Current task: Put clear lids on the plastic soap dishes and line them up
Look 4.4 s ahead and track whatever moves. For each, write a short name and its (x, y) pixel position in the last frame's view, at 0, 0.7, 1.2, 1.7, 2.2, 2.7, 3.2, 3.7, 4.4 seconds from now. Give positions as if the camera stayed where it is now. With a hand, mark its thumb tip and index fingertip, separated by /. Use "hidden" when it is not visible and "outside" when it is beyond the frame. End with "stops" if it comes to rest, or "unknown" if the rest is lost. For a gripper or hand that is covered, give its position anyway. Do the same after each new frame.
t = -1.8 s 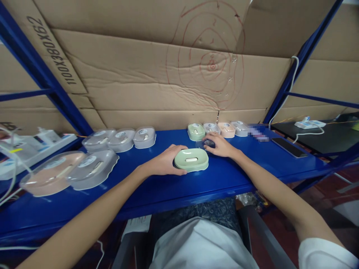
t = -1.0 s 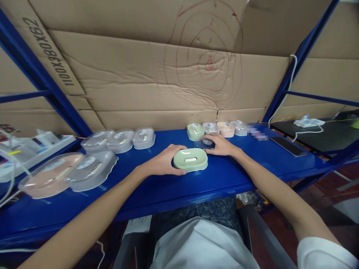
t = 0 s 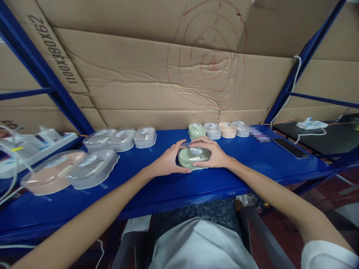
green soap dish: (194, 159) (194, 160) (193, 160) (194, 159) (193, 159) (195, 159) (196, 159) (192, 155) (182, 149)
clear plastic lid: (195, 153) (194, 154) (194, 155) (194, 155) (194, 155) (195, 154) (196, 155) (192, 151) (182, 145)
left hand: (192, 172)/(188, 140) (191, 172)/(189, 145) (191, 171)/(191, 147) (192, 172)/(192, 149) (192, 171)/(192, 148) (193, 170)/(196, 143) (193, 171)/(199, 148) (187, 165)/(192, 151) (176, 155)/(182, 149)
right hand: (193, 167)/(188, 148) (192, 169)/(188, 151) (192, 169)/(188, 151) (193, 170)/(188, 150) (193, 167)/(187, 151) (197, 144)/(191, 146) (198, 141)/(193, 146) (206, 132)/(200, 140) (209, 131)/(202, 139)

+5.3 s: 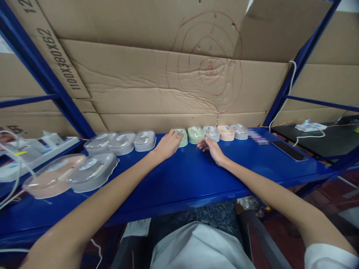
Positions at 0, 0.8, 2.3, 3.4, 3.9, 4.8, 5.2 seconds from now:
gray slotted soap dish: (145, 141) (145, 141) hidden (192, 160) (191, 160) (191, 164) (189, 162)
clear plastic lid: (145, 137) (145, 137) hidden (192, 157) (192, 157) (191, 157) (209, 140)
right hand: (205, 135)/(199, 143) (204, 136)/(199, 143) (196, 145)/(194, 143) (194, 173)/(187, 149) (194, 173)/(187, 149) (194, 170)/(187, 149) (206, 151)/(203, 135)

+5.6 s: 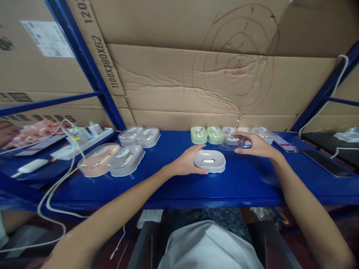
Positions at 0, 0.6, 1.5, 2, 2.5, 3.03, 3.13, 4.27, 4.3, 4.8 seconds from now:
clear plastic lid: (237, 141) (237, 149) (238, 153) (237, 152) (236, 151) (241, 155) stops
right hand: (234, 151)/(231, 137) (239, 159)/(232, 144) (242, 164)/(232, 146) (241, 161)/(231, 145) (238, 158)/(231, 143) (222, 242)/(223, 234) (214, 224)/(219, 224) (204, 214)/(201, 205) (204, 215)/(201, 206) unknown

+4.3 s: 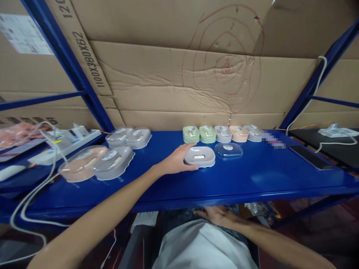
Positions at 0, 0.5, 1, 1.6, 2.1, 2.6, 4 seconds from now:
gray slotted soap dish: (200, 156) (200, 157) (196, 157) (198, 155) (214, 134) (210, 139) (196, 157)
cream soap dish base: hidden hidden hidden (204, 166) (199, 159) (199, 158) hidden

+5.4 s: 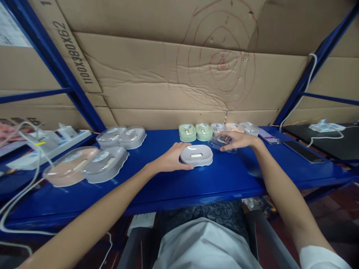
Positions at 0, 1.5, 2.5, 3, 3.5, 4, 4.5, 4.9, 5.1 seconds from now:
gray slotted soap dish: (196, 155) (196, 156) (197, 157) (196, 155) (195, 155) (196, 156) (196, 155) (178, 152) (168, 145)
clear plastic lid: hidden (197, 151) (196, 152) (196, 151) (195, 151) (196, 152) (196, 152) (178, 148) (168, 142)
left hand: (194, 169)/(194, 146) (195, 168)/(192, 142) (196, 167)/(194, 146) (193, 166)/(196, 143) (193, 166)/(195, 149) (195, 169)/(199, 143) (190, 169)/(198, 144) (173, 165)/(175, 145) (172, 155)/(162, 141)

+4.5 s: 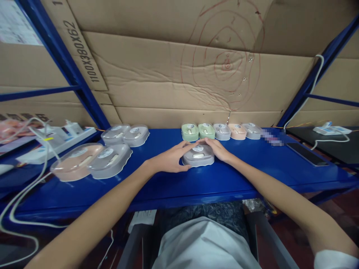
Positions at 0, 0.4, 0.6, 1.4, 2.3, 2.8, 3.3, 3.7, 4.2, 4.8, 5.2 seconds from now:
gray slotted soap dish: (199, 155) (181, 151) (171, 144) (174, 135) stops
clear plastic lid: (199, 151) (180, 147) (171, 140) (174, 131) stops
gray soap dish with clear lid: (136, 135) (136, 135) (136, 135) (136, 135) (136, 135) (136, 135) (136, 135) (136, 135) (136, 135) (142, 136) (145, 136)
left hand: (192, 168)/(201, 144) (175, 164)/(178, 144) (174, 154)/(165, 140) (175, 143)/(167, 132) (168, 141)/(168, 133) (171, 142)/(169, 130) (176, 142)/(175, 140) (178, 143)/(177, 141) (154, 135)/(141, 125) (154, 139)/(142, 130) (155, 141)/(146, 131)

